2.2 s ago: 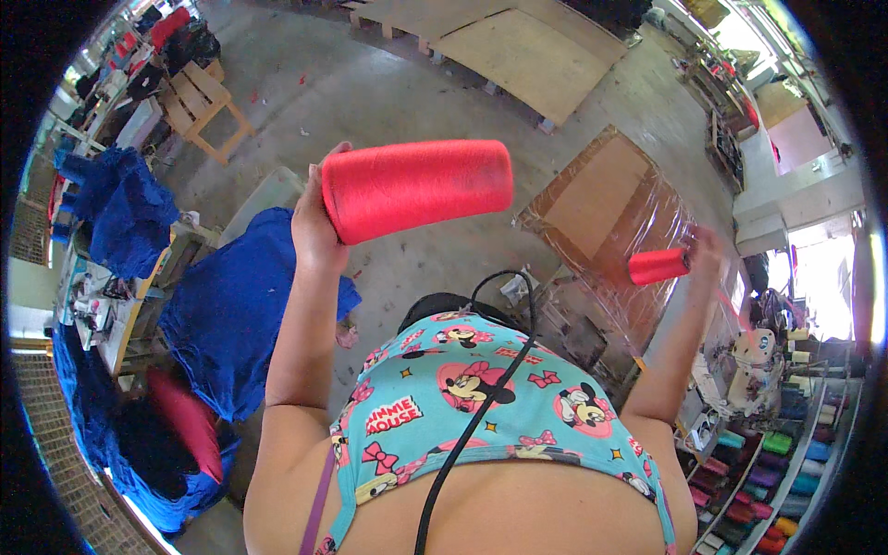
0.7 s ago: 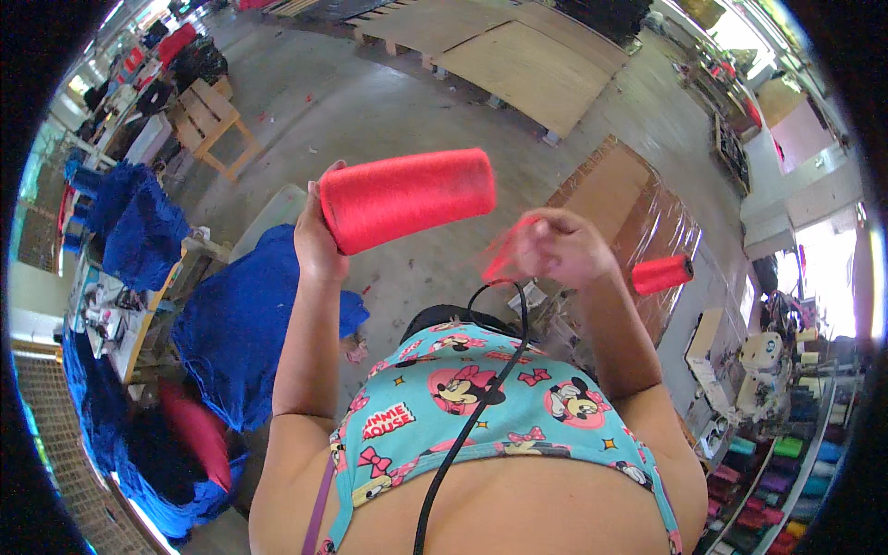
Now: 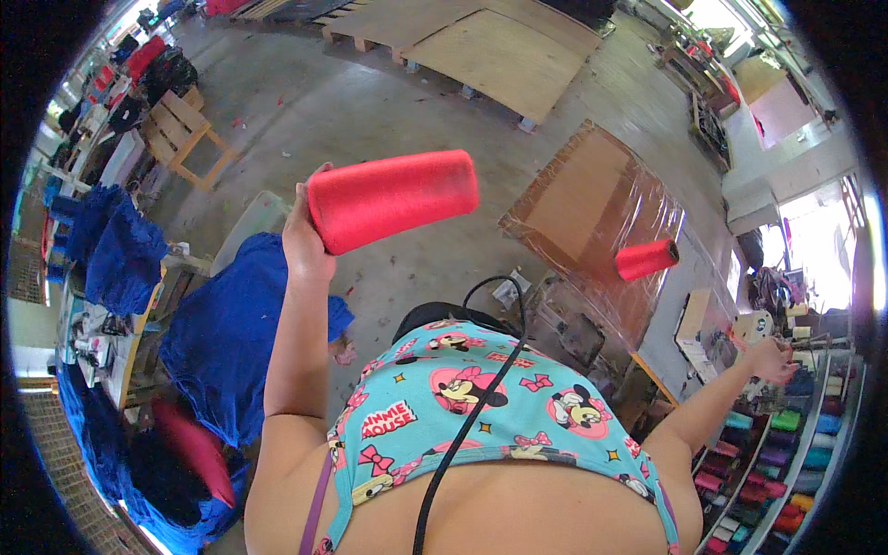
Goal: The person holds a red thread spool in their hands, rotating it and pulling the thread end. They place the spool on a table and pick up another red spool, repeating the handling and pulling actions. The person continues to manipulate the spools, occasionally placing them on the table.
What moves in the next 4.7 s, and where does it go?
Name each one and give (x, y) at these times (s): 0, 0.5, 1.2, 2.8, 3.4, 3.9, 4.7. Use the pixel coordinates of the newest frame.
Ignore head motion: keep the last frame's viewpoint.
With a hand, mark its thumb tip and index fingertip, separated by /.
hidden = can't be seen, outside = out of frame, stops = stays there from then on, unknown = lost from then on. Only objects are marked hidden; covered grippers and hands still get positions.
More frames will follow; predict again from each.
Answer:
thick red thread spool: (393, 200) (395, 196) (386, 199) (389, 197) (381, 203) (399, 208) (465, 203)
loose red thread bundle: (516, 230) (533, 218) (742, 312) hidden (561, 209) (557, 228) (546, 269)
left hand: (308, 180)/(337, 162) (296, 185)/(325, 165) (287, 190)/(315, 172) (290, 185)/(320, 165) (281, 197)/(312, 175) (303, 194)/(332, 176) (375, 163)/(410, 153)
right hand: (786, 347)/(790, 345) (482, 237)/(468, 247) (771, 321)/(773, 314) (714, 232)/(713, 220) (679, 199)/(673, 193) (780, 354)/(784, 355) (535, 272)/(563, 164)

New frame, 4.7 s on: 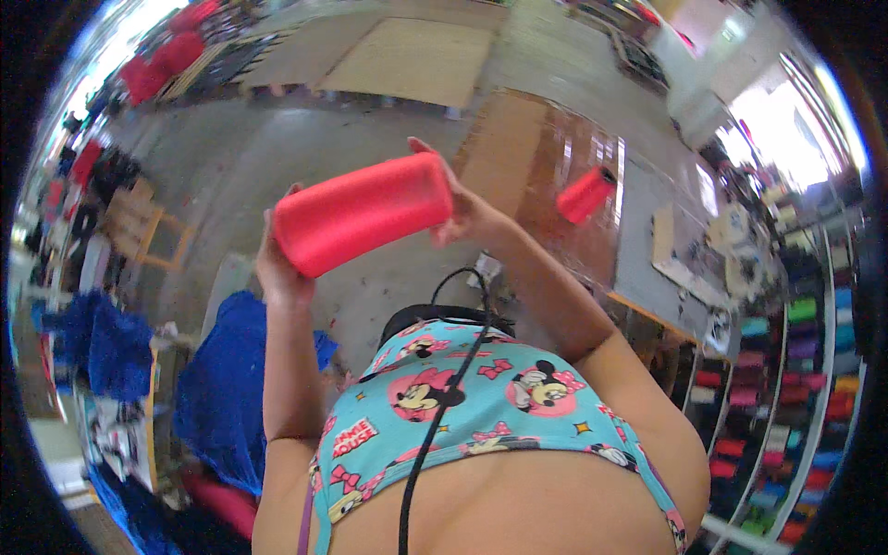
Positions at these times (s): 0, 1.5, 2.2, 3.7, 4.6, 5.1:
thick red thread spool: (364, 212) (623, 218) (629, 230) (624, 217) stops
loose red thread bundle: (443, 237) (613, 246) (629, 275) hidden (660, 179) (647, 184)
left hand: (266, 212)/(295, 191) (621, 213)/(629, 202) (643, 230)/(651, 212) (654, 240)/(648, 233) (643, 275)/(653, 272) (590, 212)/(587, 214)
right hand: (430, 245)/(421, 137) (622, 239)/(631, 226) (679, 257)/(675, 251) (651, 241)/(647, 249) (684, 158)/(684, 148) (669, 165)/(671, 153)

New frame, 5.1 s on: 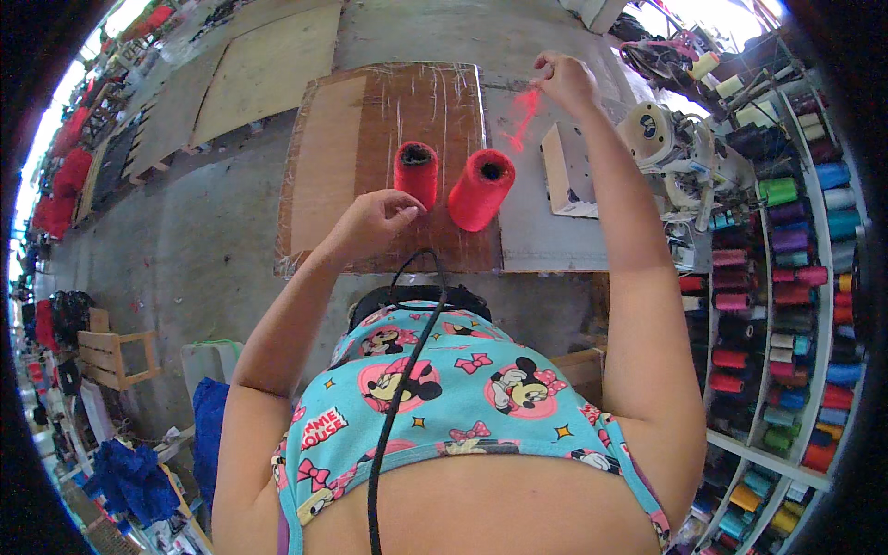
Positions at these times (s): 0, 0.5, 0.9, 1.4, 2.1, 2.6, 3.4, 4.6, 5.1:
slim red thread spool: (415, 175) (415, 175) (412, 180) (370, 198) (206, 343) (189, 388) (178, 377) (182, 395) (187, 394)
loose red thread bundle: (524, 112) (503, 135) stops
left hand: (415, 213)/(418, 213) (395, 210)/(395, 206) (370, 231)/(372, 229) (355, 237)/(329, 206) (236, 344)/(201, 320) (214, 372)/(178, 364) (164, 412)/(139, 415) (176, 413)/(186, 402) (169, 426)/(175, 417)
right hand: (539, 82)/(538, 65) (532, 82)/(520, 68) (414, 188)/(403, 132) (375, 192)/(393, 154) (210, 322)/(191, 328) (192, 358)/(190, 353) (173, 347)/(177, 321) (188, 369)/(168, 367) (220, 225)/(213, 215)

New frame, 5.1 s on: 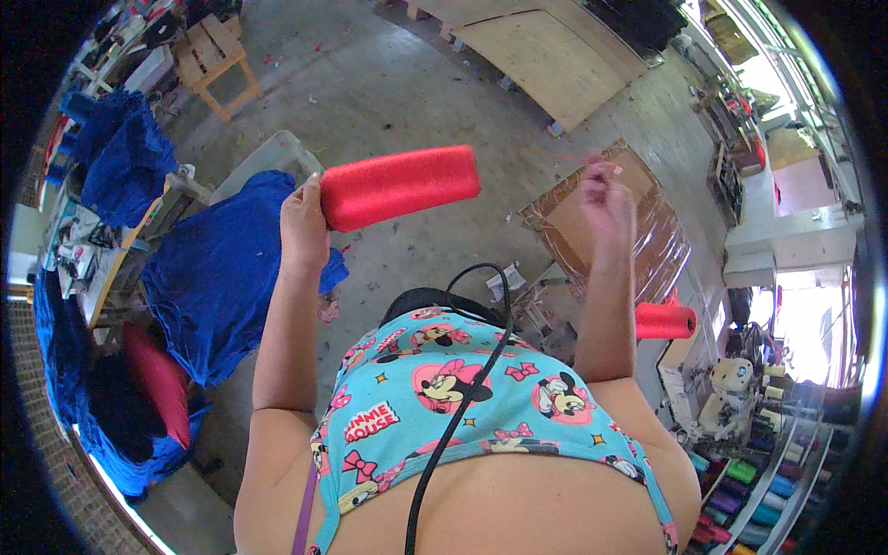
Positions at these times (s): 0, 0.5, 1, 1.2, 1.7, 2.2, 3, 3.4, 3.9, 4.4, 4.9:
slim red thread spool: (400, 187) (370, 179) (369, 181) (373, 171) (370, 171) (373, 167) (401, 154) (395, 158) (413, 155) (392, 162) (385, 160)
left hand: (314, 173)/(334, 177) (281, 173)/(303, 177) (277, 170)/(299, 175) (282, 155)/(304, 161) (282, 153)/(303, 159) (286, 142)/(308, 148) (312, 125)/(332, 135) (310, 128)/(326, 137) (328, 120)/(343, 130) (303, 133)/(327, 140) (302, 135)/(322, 143)
right hand: (605, 171)/(610, 163) (741, 278)/(739, 275) (631, 165)/(630, 158) (491, 177)/(472, 174) (635, 187)/(632, 188) (745, 308)/(743, 304) (465, 228)/(447, 220) (702, 264)/(702, 260) (719, 250)/(715, 244) (537, 188)/(524, 191) (734, 319)/(731, 314)

